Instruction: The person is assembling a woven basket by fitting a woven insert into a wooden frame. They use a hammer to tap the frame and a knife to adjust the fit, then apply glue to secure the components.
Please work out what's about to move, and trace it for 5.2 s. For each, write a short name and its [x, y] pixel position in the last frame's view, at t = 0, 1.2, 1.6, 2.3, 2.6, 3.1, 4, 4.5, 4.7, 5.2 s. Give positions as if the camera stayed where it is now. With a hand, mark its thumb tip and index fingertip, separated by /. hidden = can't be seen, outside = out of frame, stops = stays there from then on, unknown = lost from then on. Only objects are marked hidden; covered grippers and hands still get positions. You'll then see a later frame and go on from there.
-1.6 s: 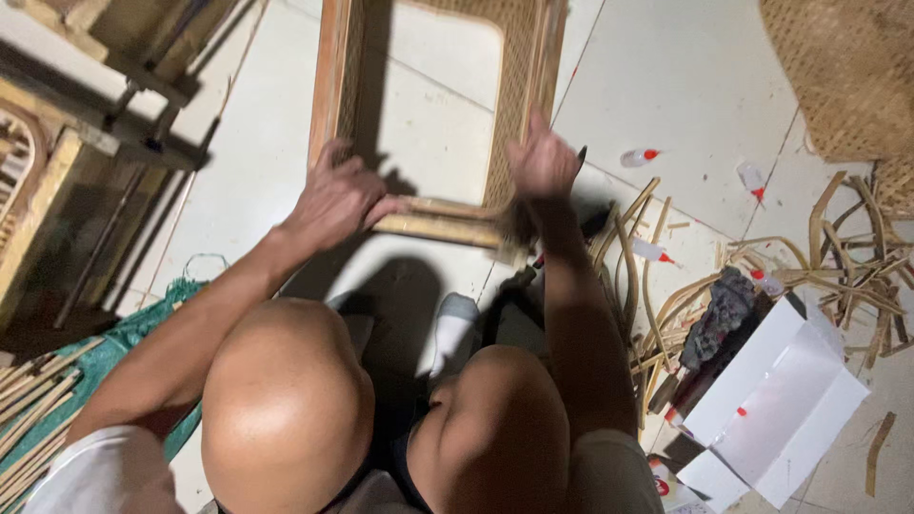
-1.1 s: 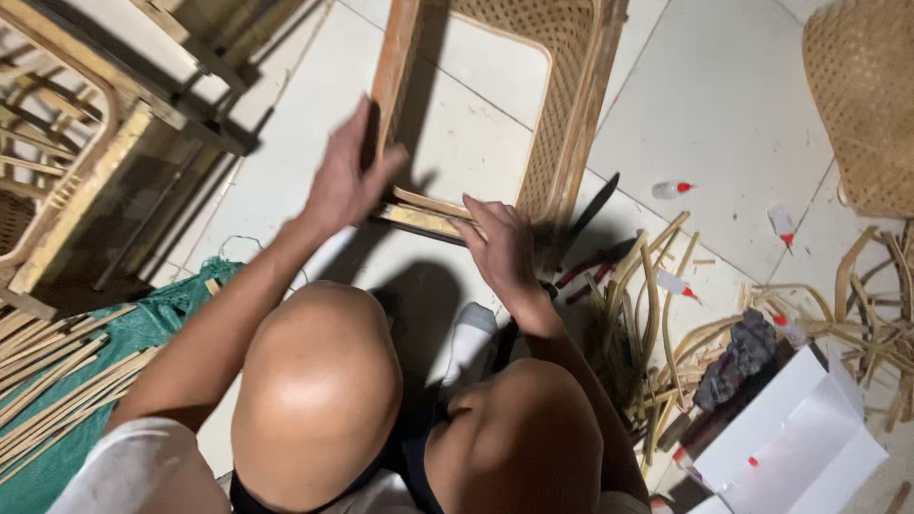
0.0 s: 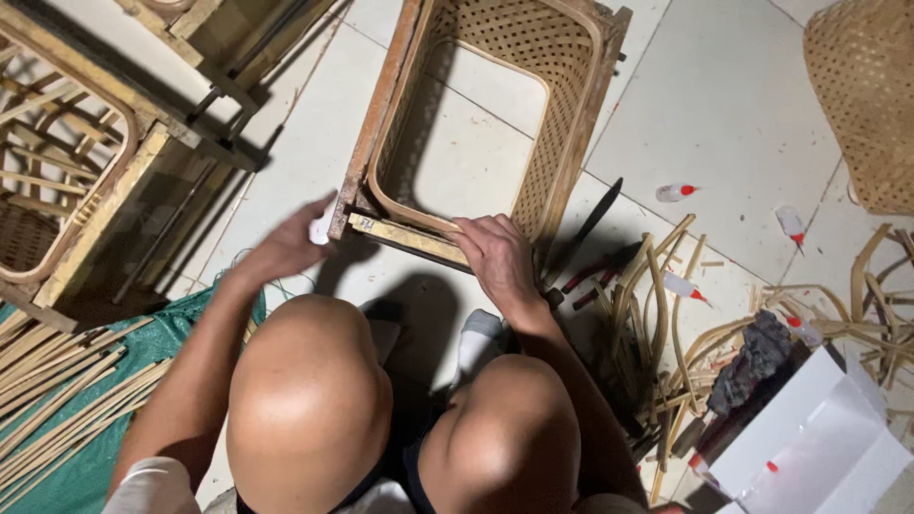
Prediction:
woven bamboo basket: [483, 121] [490, 110] [493, 96] [473, 120] [478, 115] [446, 106] [500, 103] outside [216, 14] outside
wooden mould frame: [478, 136] [495, 127] [498, 105] [461, 135] [472, 130] [385, 131] [243, 243] stops
left hand: [346, 241]/[344, 187] [388, 132]/[380, 99] [390, 144]/[379, 106] [380, 159]/[370, 125] [378, 229]/[343, 165] [365, 238]/[356, 189] [327, 216]/[309, 169] [177, 70]/[233, 71] [188, 122]/[245, 104] [155, 114]/[226, 93]
right hand: [456, 239]/[460, 221] [560, 195]/[582, 154] [541, 194]/[553, 193] [537, 233]/[541, 245] [541, 223]/[546, 227] [434, 236]/[438, 216] [608, 57]/outside [372, 194]/[370, 112] [488, 70]/outside [399, 114]/[409, 28]

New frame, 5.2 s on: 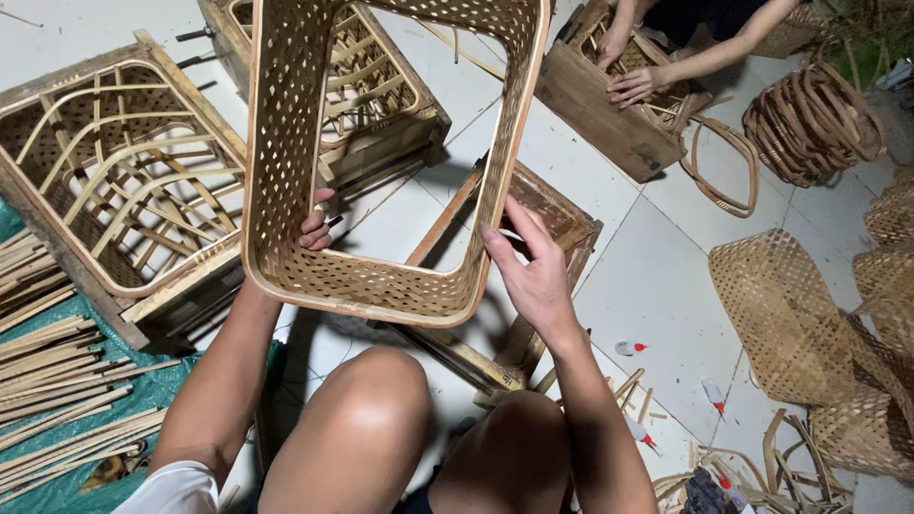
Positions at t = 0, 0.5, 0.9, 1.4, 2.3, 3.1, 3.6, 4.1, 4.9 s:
woven bamboo basket: [393, 150] [440, 153] [613, 173] [709, 234] [685, 256] stops
wooden mould frame: [497, 278] [497, 278] [497, 278] [498, 252] [489, 263] [480, 262] [490, 255] [481, 246] [471, 261]
left hand: [277, 196]/[329, 193] [331, 197]/[344, 210] [375, 201]/[384, 196] [377, 302]/[365, 277] [383, 327]/[376, 292] [385, 331]/[376, 304] [389, 329]/[380, 288] [439, 235]/[413, 193] [489, 189]/[482, 158]
right hand: [487, 236]/[503, 190] [499, 257]/[505, 244] [653, 247]/[644, 251] [708, 280]/[684, 283] [509, 378]/[522, 372] [490, 382]/[511, 377] [499, 391]/[512, 375] [532, 320]/[535, 308] [539, 263]/[548, 251]

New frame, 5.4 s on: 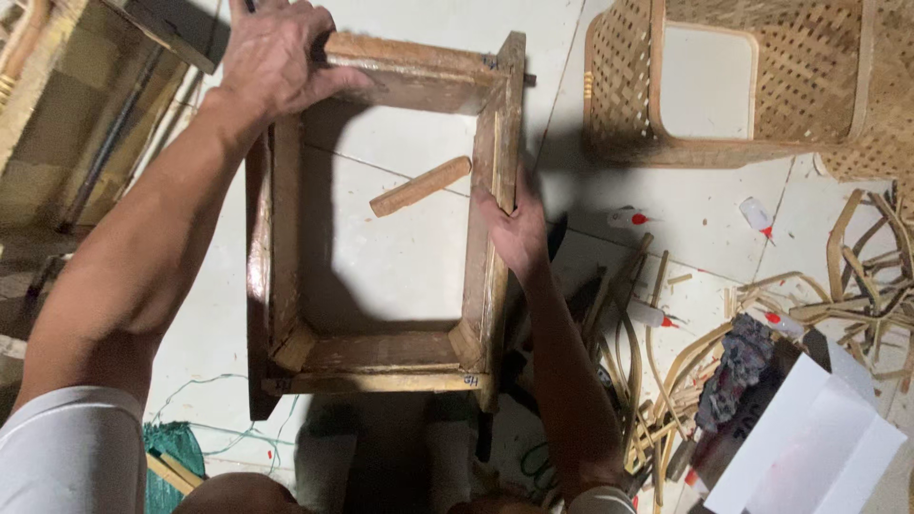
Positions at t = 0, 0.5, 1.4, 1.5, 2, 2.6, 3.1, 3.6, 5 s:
wooden mould frame: [386, 221] [377, 217] [389, 218] [386, 228] [389, 232] [360, 233] [372, 229] [379, 222] [340, 215]
left hand: [358, 92]/[321, 52] [91, 48]/[111, 21] [298, 58]/[262, 21] [231, 37]/[233, 33] [236, 55]/[244, 74] [267, 32]/[281, 50] [269, 37]/[269, 41] [248, 35]/[256, 44] [260, 31]/[275, 48]
right hand: [478, 195]/[488, 158] [520, 174]/[543, 134] [495, 145]/[492, 130] [518, 145]/[498, 137] [524, 154]/[489, 151] [501, 114]/[482, 108] [506, 108]/[478, 108] [495, 99]/[468, 101] [495, 99]/[478, 98]

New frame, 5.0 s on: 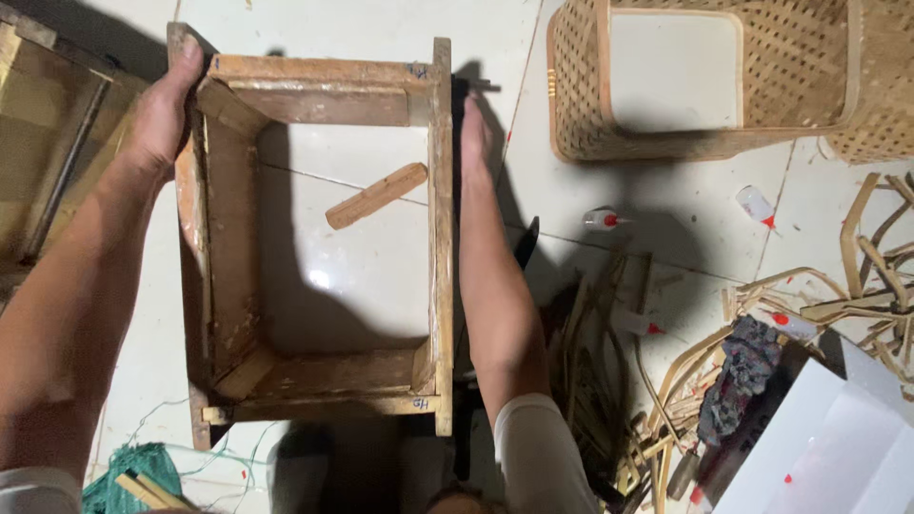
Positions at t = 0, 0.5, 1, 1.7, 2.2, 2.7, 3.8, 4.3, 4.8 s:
wooden mould frame: [317, 236] [347, 246] [350, 248] [348, 246] [342, 241] [337, 275] [371, 227] [351, 230] [335, 248]
left hand: [196, 57]/[228, 71] [174, 56]/[221, 63] [129, 62]/[204, 71] [209, 81]/[218, 87] [211, 255]/[207, 236] [264, 443]/[228, 408] [279, 408]/[249, 375] [270, 400]/[245, 373] [257, 422]/[242, 391]
right hand: [475, 106]/[460, 105] [481, 115]/[458, 113] [464, 98]/[437, 102] [469, 75]/[443, 89] [546, 300]/[519, 299] [441, 421]/[458, 405] [458, 376]/[465, 386] [498, 387]/[499, 388] [509, 397]/[504, 388]

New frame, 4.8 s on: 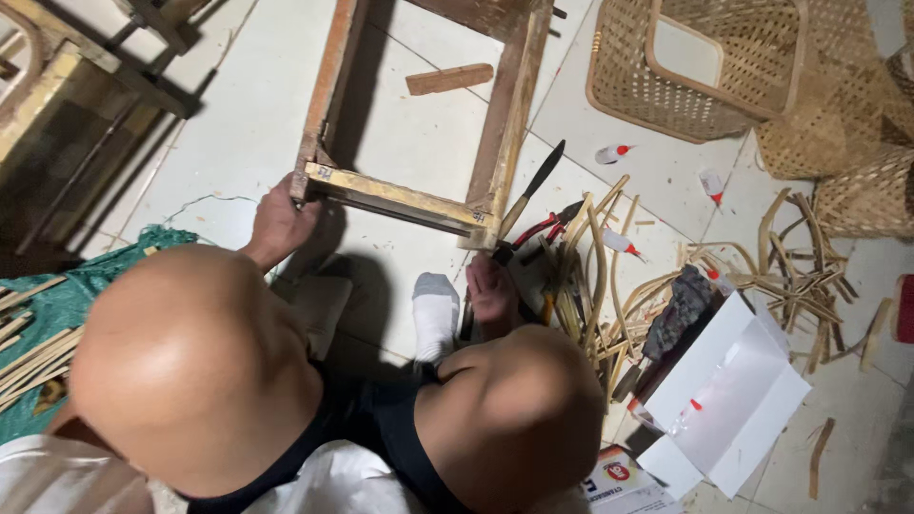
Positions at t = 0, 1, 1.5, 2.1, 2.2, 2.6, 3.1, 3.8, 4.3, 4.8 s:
wooden mould frame: [426, 97] [400, 108] [414, 112] [408, 113] [412, 107] [418, 107] [421, 100] [418, 83] [418, 90] [416, 93]
small wooden wedge block: [448, 79] [448, 79] [448, 79] [448, 79] [448, 79] [448, 79] [448, 79] [453, 85] [485, 11] [497, 15]
left hand: [315, 205]/[309, 178] [305, 207]/[304, 198] [313, 205]/[305, 202] [316, 206]/[307, 201] [320, 202]/[310, 191] [319, 199]/[306, 186] [327, 219]/[284, 153] [305, 209]/[295, 176] stops
right hand: [502, 274]/[500, 266] [480, 265]/[477, 266] [481, 253]/[479, 251] [483, 243]/[476, 246] [484, 246]/[477, 249] [487, 246]/[480, 247] [550, 200]/[547, 206] [414, 95]/[408, 79] [510, 33]/[488, 23] [517, 20]/outside

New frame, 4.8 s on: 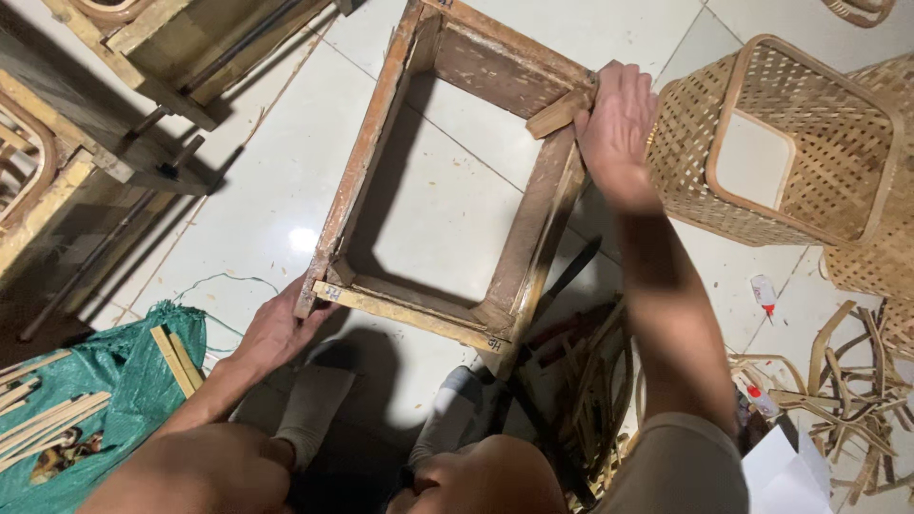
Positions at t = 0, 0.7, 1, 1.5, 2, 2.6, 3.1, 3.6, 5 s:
wooden mould frame: [457, 183] [457, 188] [457, 188] [415, 196] [443, 193] [419, 191] [427, 197] [459, 192] [449, 204]
small wooden wedge block: [558, 113] [502, 196] stops
dark metal socket wrench: hidden hidden hidden hidden [515, 442] [546, 386] [527, 382] [518, 382] [516, 386]
left hand: [324, 313]/[319, 269] [330, 328]/[307, 263] [269, 289]/[280, 241] [305, 240]/[288, 210] [334, 301]/[304, 250] [318, 323]/[297, 299] [318, 305]/[305, 299] [315, 315]/[304, 296] [322, 316]/[311, 285]
right hand: [580, 110]/[601, 78] [580, 113]/[651, 59] [673, 309]/[670, 293] [502, 393]/[510, 388] [493, 443]/[505, 429] [519, 375]/[519, 354] [506, 369]/[514, 348] [497, 365]/[507, 347] [495, 380]/[488, 360]

